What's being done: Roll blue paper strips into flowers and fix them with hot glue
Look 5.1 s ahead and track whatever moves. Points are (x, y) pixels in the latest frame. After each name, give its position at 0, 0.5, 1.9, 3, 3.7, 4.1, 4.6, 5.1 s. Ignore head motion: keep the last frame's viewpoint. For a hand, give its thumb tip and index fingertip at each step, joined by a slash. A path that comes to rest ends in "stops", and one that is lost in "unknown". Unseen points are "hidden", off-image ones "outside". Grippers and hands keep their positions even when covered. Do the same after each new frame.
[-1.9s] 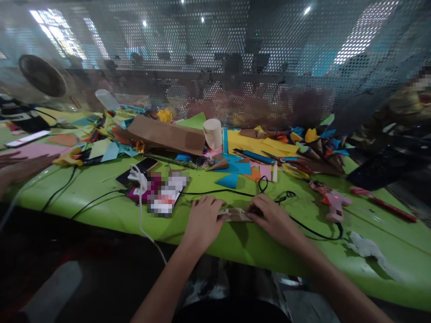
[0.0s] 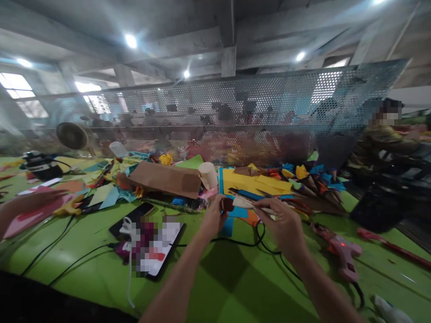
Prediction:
folded beige tissue strip: (245, 204) (240, 213) (241, 214) hidden hidden hidden hidden hidden
brown paper cone: (226, 205) (234, 214) (237, 219) (238, 219) (243, 225) (241, 223) (243, 226) (244, 229)
left hand: (224, 212)/(228, 201) (233, 219)/(239, 210) (238, 225)/(240, 218) (240, 227)/(241, 219) (241, 233)/(241, 226) (247, 232)/(243, 224) unknown
right hand: (257, 206)/(254, 207) (248, 218)/(240, 218) (248, 216)/(244, 211) (243, 221)/(241, 219) (249, 224)/(248, 226) (249, 222)/(251, 219) (249, 227)/(246, 220) (249, 225)/(247, 224)

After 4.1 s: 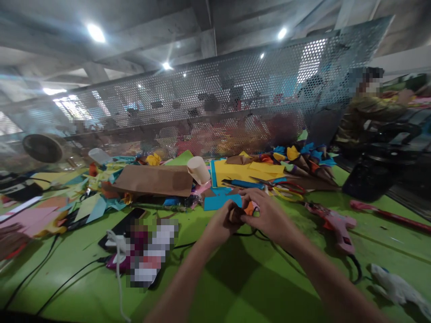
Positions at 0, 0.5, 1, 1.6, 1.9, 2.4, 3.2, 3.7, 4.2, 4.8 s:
brown paper cone: (235, 215) (237, 218) (239, 220) (237, 220) (237, 219) (229, 210) (225, 207) (222, 206) (219, 204) (209, 196)
right hand: (243, 213)/(244, 209) (244, 217)/(239, 211) (243, 215)/(241, 215) (240, 220)/(241, 215) (240, 222)/(241, 215) (240, 207)/(236, 207) (237, 210)/(227, 208) (232, 221)/(224, 216) (234, 217)/(224, 202) (238, 204)/(231, 193)

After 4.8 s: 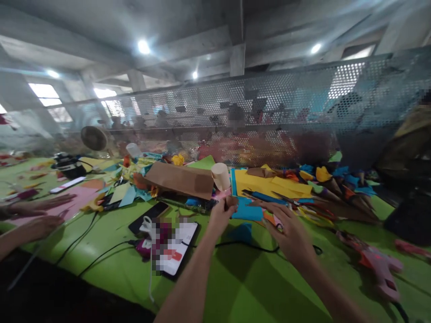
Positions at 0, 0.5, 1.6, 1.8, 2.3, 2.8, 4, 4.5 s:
brown paper cone: (230, 204) (233, 212) hidden hidden hidden hidden hidden hidden
beige tissue roll: (221, 177) (219, 177) (228, 199) (228, 199) (232, 206) (242, 218) (227, 182) (228, 183)
torn beige tissue sheet: hidden hidden hidden hidden (262, 207) (276, 216) (278, 197) (274, 196)
left hand: (235, 206)/(234, 206) (240, 219)/(232, 203) (231, 200)/(227, 188) (235, 202)/(228, 189) (217, 193)/(235, 194) (230, 200)/(247, 202) (231, 184)/(212, 169) (272, 205)/(253, 184)
right hand: (264, 217)/(258, 205) (218, 183)/(219, 171) unknown

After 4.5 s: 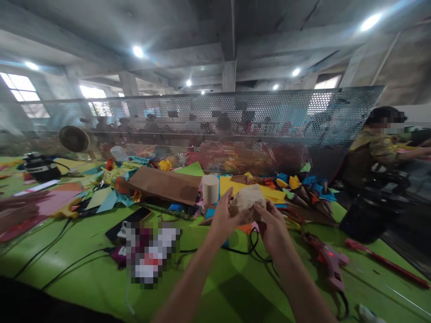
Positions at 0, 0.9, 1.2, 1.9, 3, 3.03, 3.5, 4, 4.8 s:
torn beige tissue sheet: (248, 201) (242, 220) (241, 216) (251, 225) (275, 215) (274, 214) (266, 215) (243, 213) (249, 209)
left hand: (246, 209)/(232, 190) (254, 228)/(245, 205) (245, 224)/(244, 226) (254, 223)/(252, 240) (220, 199)/(217, 200) (215, 196)/(211, 195) (217, 199)/(215, 194) (247, 211)/(242, 215) (228, 219)/(225, 217)
right hand: (255, 204)/(259, 201) (242, 208)/(248, 208) (240, 210)/(245, 204) (249, 202)/(250, 214) (279, 195)/(280, 210) (276, 195)/(277, 209) (264, 202)/(256, 198) (242, 209)/(240, 206) (249, 208)/(252, 207)

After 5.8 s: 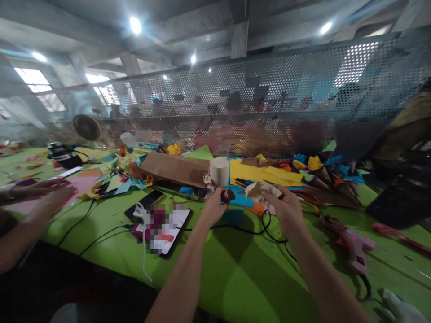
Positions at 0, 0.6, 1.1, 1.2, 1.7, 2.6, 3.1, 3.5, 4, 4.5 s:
brown paper cone: (228, 196) (235, 204) (233, 204) (234, 205) (236, 204) (230, 201) stops
torn beige tissue sheet: (259, 190) (238, 202) (237, 204) (237, 203) (237, 201) (229, 196) hidden hidden hidden hidden
left hand: (225, 203)/(228, 194) (240, 209)/(241, 200) (244, 213)/(241, 201) (246, 215)/(243, 201) (237, 201)/(239, 202) (232, 198)/(234, 198) (233, 198)/(235, 199) unknown
right hand: (260, 190)/(264, 189) (242, 205)/(235, 202) (241, 204)/(235, 206) (242, 204)/(237, 205) (243, 202)/(244, 197) (238, 208)/(233, 201) (239, 212)/(233, 202) (242, 212)/(232, 196) (243, 213)/(232, 199) (241, 215)/(228, 202)

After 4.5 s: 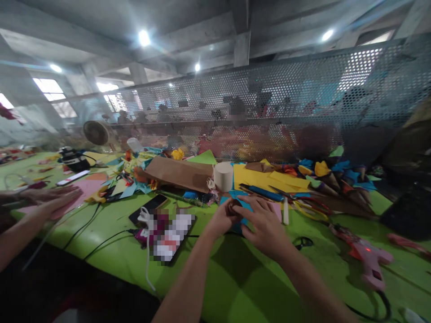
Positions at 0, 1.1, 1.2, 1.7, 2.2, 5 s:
brown paper cone: (232, 209) (238, 219) (238, 221) (240, 220) (240, 217) hidden
left hand: (249, 218)/(240, 209) (247, 230)/(244, 222) (247, 232)/(245, 224) (247, 233)/(247, 224) (248, 230)/(243, 223) unknown
right hand: (246, 222)/(233, 208) (247, 221)/(241, 217) (246, 224)/(241, 218) (246, 218)/(241, 218) (247, 217)/(242, 217) (238, 222)/(232, 211)

